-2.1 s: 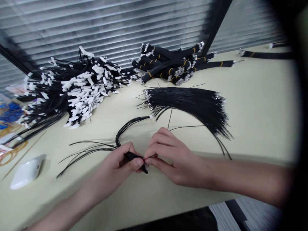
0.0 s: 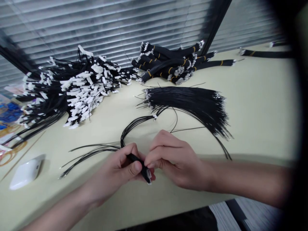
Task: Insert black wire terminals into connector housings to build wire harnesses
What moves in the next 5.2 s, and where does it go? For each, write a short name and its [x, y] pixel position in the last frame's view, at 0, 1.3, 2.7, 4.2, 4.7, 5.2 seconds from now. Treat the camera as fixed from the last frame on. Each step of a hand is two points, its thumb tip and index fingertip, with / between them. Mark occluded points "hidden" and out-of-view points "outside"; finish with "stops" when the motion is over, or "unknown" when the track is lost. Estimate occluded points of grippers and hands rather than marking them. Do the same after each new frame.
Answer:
thin black wire: [176, 121] [176, 126] [176, 150] [176, 132] [180, 130] [179, 128]
thin black wire: hidden hidden [168, 114] [185, 125] stops
right hand: [154, 158]/[150, 169] [153, 162]/[152, 172] [162, 115]/[158, 115] [162, 173]/[150, 177] [171, 166]/[152, 171] [169, 166]/[153, 171]

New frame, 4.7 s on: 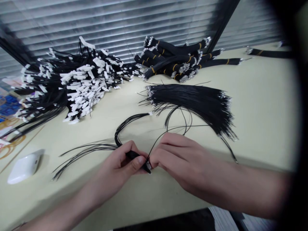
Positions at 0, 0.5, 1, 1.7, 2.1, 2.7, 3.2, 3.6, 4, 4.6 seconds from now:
thin black wire: [186, 128] [184, 127] [185, 125] [183, 123] [183, 124] [182, 124] [183, 121] [192, 125] stops
thin black wire: [192, 122] [192, 122] [191, 121] [188, 118] [190, 121] [198, 119] [199, 118] [198, 120] stops
right hand: [176, 166]/[156, 170] [173, 166]/[156, 170] [163, 159]/[152, 165] [162, 165]/[145, 165] [153, 167]/[152, 173] [149, 174]/[159, 182] [149, 170]/[155, 174] [160, 158]/[152, 160] [159, 159]/[154, 158] [158, 157]/[152, 159]

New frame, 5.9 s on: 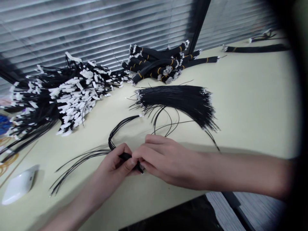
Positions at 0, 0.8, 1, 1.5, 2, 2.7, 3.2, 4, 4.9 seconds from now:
thin black wire: [178, 122] [160, 148] [171, 133] [171, 133] [173, 137] [167, 118] stops
pair of black wires with terminals: [206, 131] [206, 131] [206, 131] [206, 127] [195, 137] [151, 122] [166, 125] [169, 128] [179, 142]
right hand: [149, 159]/[139, 166] [171, 145]/[165, 147] [204, 140]/[212, 141] [222, 133]/[226, 138] [210, 144]/[215, 147] [138, 155]/[138, 157] [138, 157]/[138, 157] [140, 154]/[138, 161] [138, 162]/[136, 167]

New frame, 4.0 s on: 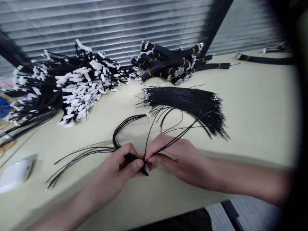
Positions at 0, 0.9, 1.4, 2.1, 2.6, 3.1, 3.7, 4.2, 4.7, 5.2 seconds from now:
black wire harness with white connector: [129, 157] [129, 157] [128, 157] [128, 157] [128, 157] [129, 157] [135, 168] [109, 150] [123, 154] [123, 153]
pair of black wires with terminals: [185, 131] [197, 147] [170, 121] [192, 159] [208, 174] [205, 142] [158, 121] [112, 105] [136, 113] [135, 114]
small bunch of black wires: [169, 111] [169, 111] [169, 111] [169, 111] [169, 111] [169, 111] [169, 111] [169, 111] [166, 114] [175, 131]
left hand: [144, 158]/[141, 167] [144, 158]/[140, 166] [142, 158]/[140, 166] [143, 158]/[140, 167] [144, 157]/[140, 166] [144, 159]/[139, 167] [153, 175]/[148, 173] [126, 146]/[128, 147] [139, 150]/[140, 146] [140, 155]/[139, 145]
right hand: [151, 155]/[148, 163] [149, 164]/[146, 169] [148, 157]/[149, 155] [150, 164]/[148, 169] [156, 162]/[149, 173] [145, 166]/[148, 160] [154, 114]/[153, 108] [174, 101]/[169, 99] [164, 128]/[159, 130] [167, 128]/[158, 129]

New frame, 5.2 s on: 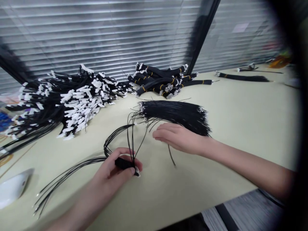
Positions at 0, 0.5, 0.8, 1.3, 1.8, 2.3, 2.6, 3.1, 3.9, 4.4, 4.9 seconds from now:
pair of black wires with terminals: [130, 127] [132, 128] [131, 127] [133, 129] [136, 129] [138, 129] stops
left hand: [135, 164]/[134, 155] [135, 167]/[135, 157] [135, 169]/[135, 158] [135, 168]/[134, 156] [136, 170]/[135, 155] stops
right hand: [159, 138]/[151, 139] [166, 166]/[139, 169] [151, 164]/[139, 163] [148, 165]/[144, 166] [146, 167]/[145, 170] [144, 164]/[144, 169] [144, 166]/[146, 170] [142, 165]/[145, 169] [145, 166]/[147, 172] stops

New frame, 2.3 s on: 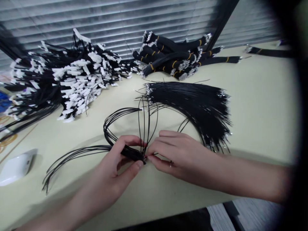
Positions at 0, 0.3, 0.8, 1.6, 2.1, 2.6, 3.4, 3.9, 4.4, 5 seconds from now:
small bunch of black wires: [182, 126] [182, 126] [182, 127] [182, 127] [182, 127] [182, 126] [181, 128] [183, 128] [179, 146] [184, 126]
right hand: [151, 153]/[150, 157] [151, 155]/[152, 159] [149, 154]/[151, 158] [152, 155]/[153, 161] [150, 155]/[152, 160] [151, 154]/[154, 160] [150, 156]/[153, 161] [151, 156]/[153, 162] [165, 141]/[153, 134] [169, 152]/[159, 159]

